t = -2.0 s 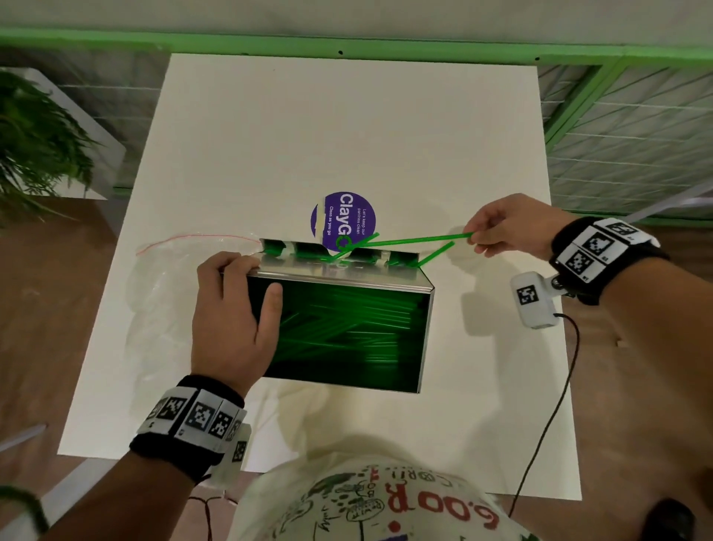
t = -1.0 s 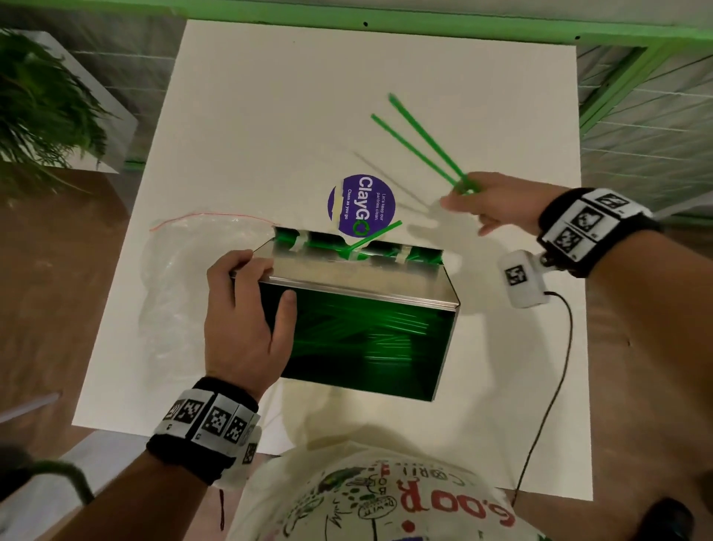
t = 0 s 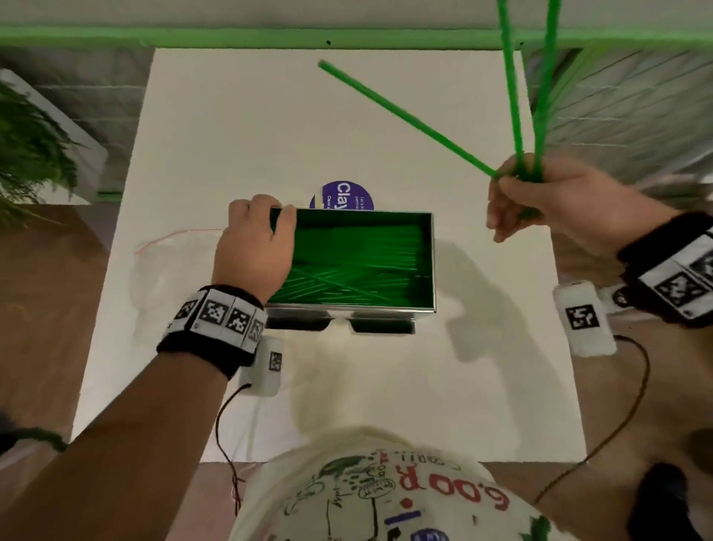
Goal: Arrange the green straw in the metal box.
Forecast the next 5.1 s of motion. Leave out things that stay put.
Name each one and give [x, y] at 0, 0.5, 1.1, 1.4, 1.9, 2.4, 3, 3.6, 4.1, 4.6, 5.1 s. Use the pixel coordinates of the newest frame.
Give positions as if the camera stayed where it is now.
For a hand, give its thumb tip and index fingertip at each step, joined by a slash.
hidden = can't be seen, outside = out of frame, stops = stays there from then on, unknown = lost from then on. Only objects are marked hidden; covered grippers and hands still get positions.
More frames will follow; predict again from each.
few green straws: [507, 117] [308, 268] hidden hidden hidden hidden hidden hidden hidden hidden hidden
bundle of green straws: [356, 265] [321, 264] [330, 263] [337, 266] [339, 261] [332, 252] [315, 256] [330, 246] [332, 247] [324, 258] [324, 264]
left hand: [286, 208]/[281, 209] [220, 224]/[225, 203] [314, 284]/[296, 259] [297, 276]/[294, 270] [286, 272]/[300, 267] [294, 261]/[300, 248] [270, 187]/[287, 187] [283, 257]/[277, 270] [273, 258]/[266, 273] [260, 247]/[250, 260] [261, 249]/[234, 256]
right hand: [500, 189]/[492, 202] [388, 270]/[394, 282] [347, 293]/[344, 242] [369, 278]/[353, 235] [357, 290]/[356, 231] [358, 279]/[357, 247] [349, 287]/[355, 237] [357, 266]/[357, 246] [356, 277]/[354, 234] [365, 266]/[361, 234] [356, 245]/[350, 227]

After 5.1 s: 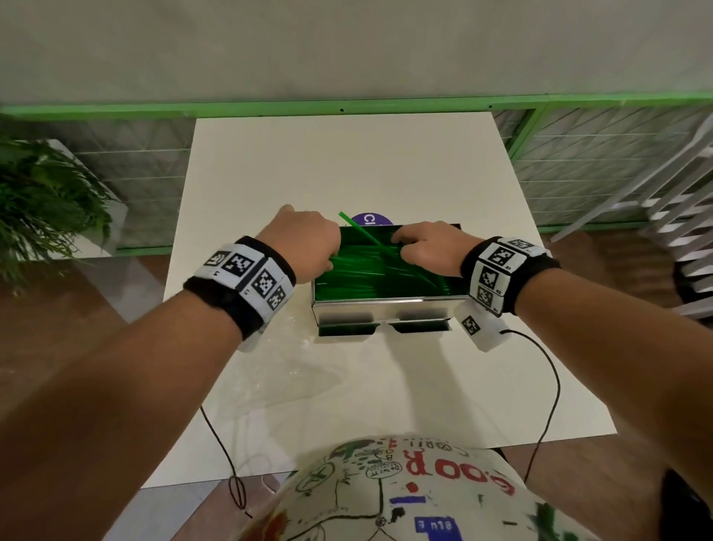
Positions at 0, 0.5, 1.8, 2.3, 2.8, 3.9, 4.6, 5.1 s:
bundle of green straws: [377, 271] [386, 272] [399, 306] [401, 302] [385, 281] [363, 265] stops
left hand: [329, 259]/[314, 263] [394, 292]/[377, 262] [408, 328]/[371, 280] [407, 331]/[375, 280] [408, 320]/[374, 254] [326, 234]/[324, 221] [323, 235]/[324, 222] [322, 235]/[314, 217]
right hand: [407, 250]/[394, 240] [400, 271]/[388, 258] [389, 311]/[377, 274] [390, 320]/[381, 284] [397, 298]/[387, 276] [382, 277]/[375, 251] [392, 286]/[400, 304] [386, 264]/[380, 271]

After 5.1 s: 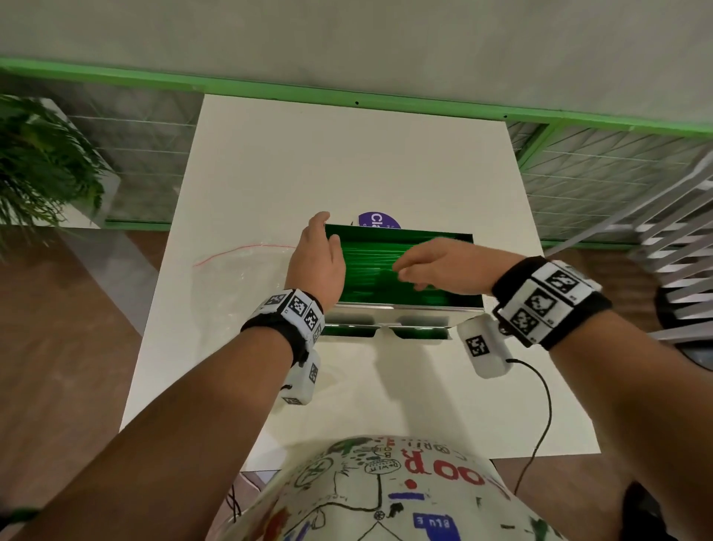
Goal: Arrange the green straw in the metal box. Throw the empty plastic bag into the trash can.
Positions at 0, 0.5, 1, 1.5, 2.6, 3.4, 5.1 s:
metal box: [399, 280] [401, 263] [434, 283] [451, 275] [422, 274] [399, 261] [399, 261]
bundle of green straws: [379, 271] [402, 274] [444, 270] [469, 272] [416, 269] [394, 256] [394, 256]
clear plastic zip bag: [232, 292] [232, 292] [232, 292] [232, 292] [232, 292] [232, 292] [640, 287]
left hand: [333, 233]/[326, 213] [317, 257]/[319, 260] [339, 240]/[345, 251] [357, 286]/[368, 283] [332, 273]/[336, 278] [300, 252]/[274, 219] [612, 331]/[640, 243]
right hand: [399, 271]/[390, 276] [482, 293]/[460, 267] [517, 289]/[507, 291] [531, 285]/[502, 267] [496, 284]/[478, 260] [465, 254]/[465, 244] unknown

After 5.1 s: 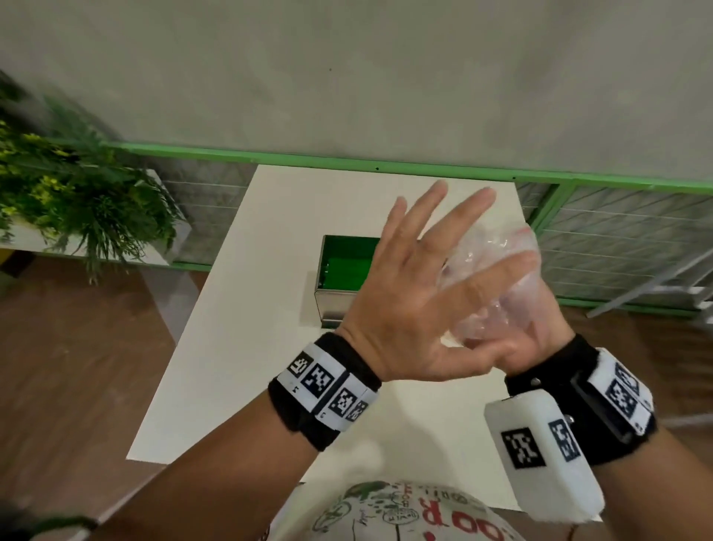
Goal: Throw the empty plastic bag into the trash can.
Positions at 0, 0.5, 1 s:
clear plastic zip bag: [492, 284] [458, 323] [299, 324]
left hand: [501, 330]/[506, 256] [459, 310]/[479, 276] [313, 320]/[317, 316]

